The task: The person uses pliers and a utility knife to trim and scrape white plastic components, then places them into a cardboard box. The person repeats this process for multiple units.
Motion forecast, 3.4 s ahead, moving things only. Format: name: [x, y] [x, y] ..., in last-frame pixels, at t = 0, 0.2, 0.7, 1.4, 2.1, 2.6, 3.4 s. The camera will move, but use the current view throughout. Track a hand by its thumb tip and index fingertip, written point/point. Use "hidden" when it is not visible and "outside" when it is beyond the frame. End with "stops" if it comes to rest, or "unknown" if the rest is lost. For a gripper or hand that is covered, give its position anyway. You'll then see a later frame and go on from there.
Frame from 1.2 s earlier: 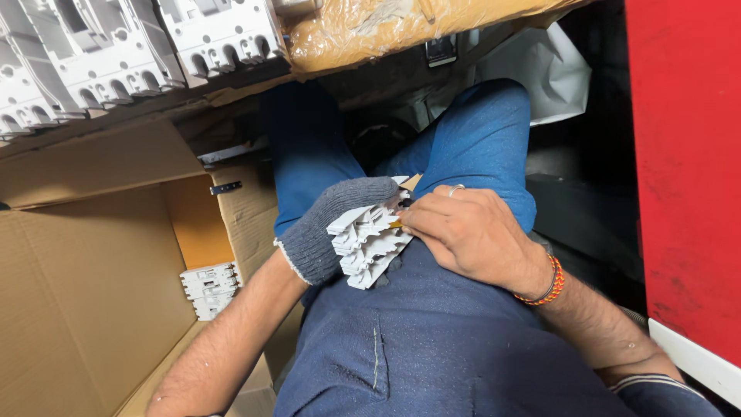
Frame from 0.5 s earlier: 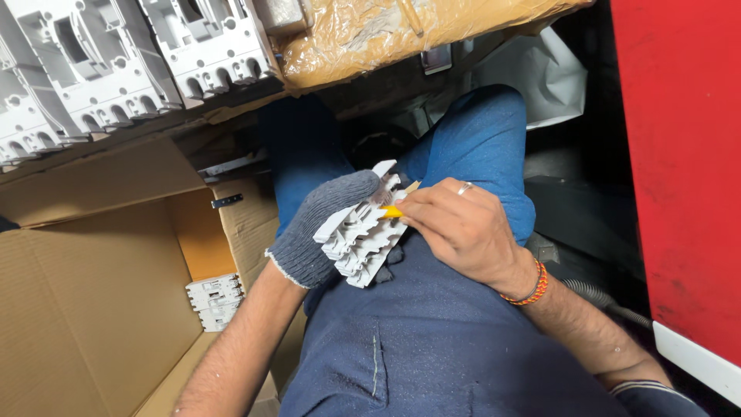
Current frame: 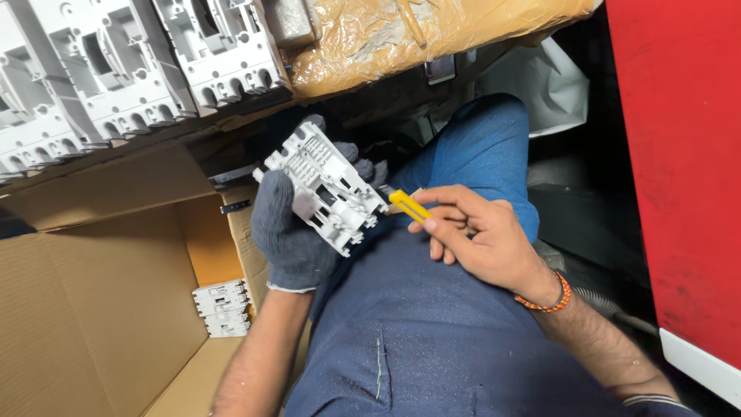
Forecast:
white plastic breaker housing: [322, 188] [322, 198] [325, 221] [330, 223] [319, 198] [329, 217] [384, 203]
yellow utility knife: [412, 208] [405, 238] [372, 223] [394, 232] [450, 144] outside outside
left hand: [292, 183]/[315, 141] [343, 212]/[335, 182] [362, 237]/[356, 219] [352, 223]/[358, 214] [264, 180]/[294, 146] [282, 184]/[326, 165] [335, 157]/[358, 164]
right hand: [430, 223]/[417, 200] [407, 244]/[400, 224] [390, 243]/[390, 224] [396, 246]/[389, 232] [461, 166]/[458, 154] outside [390, 243]/[389, 178]

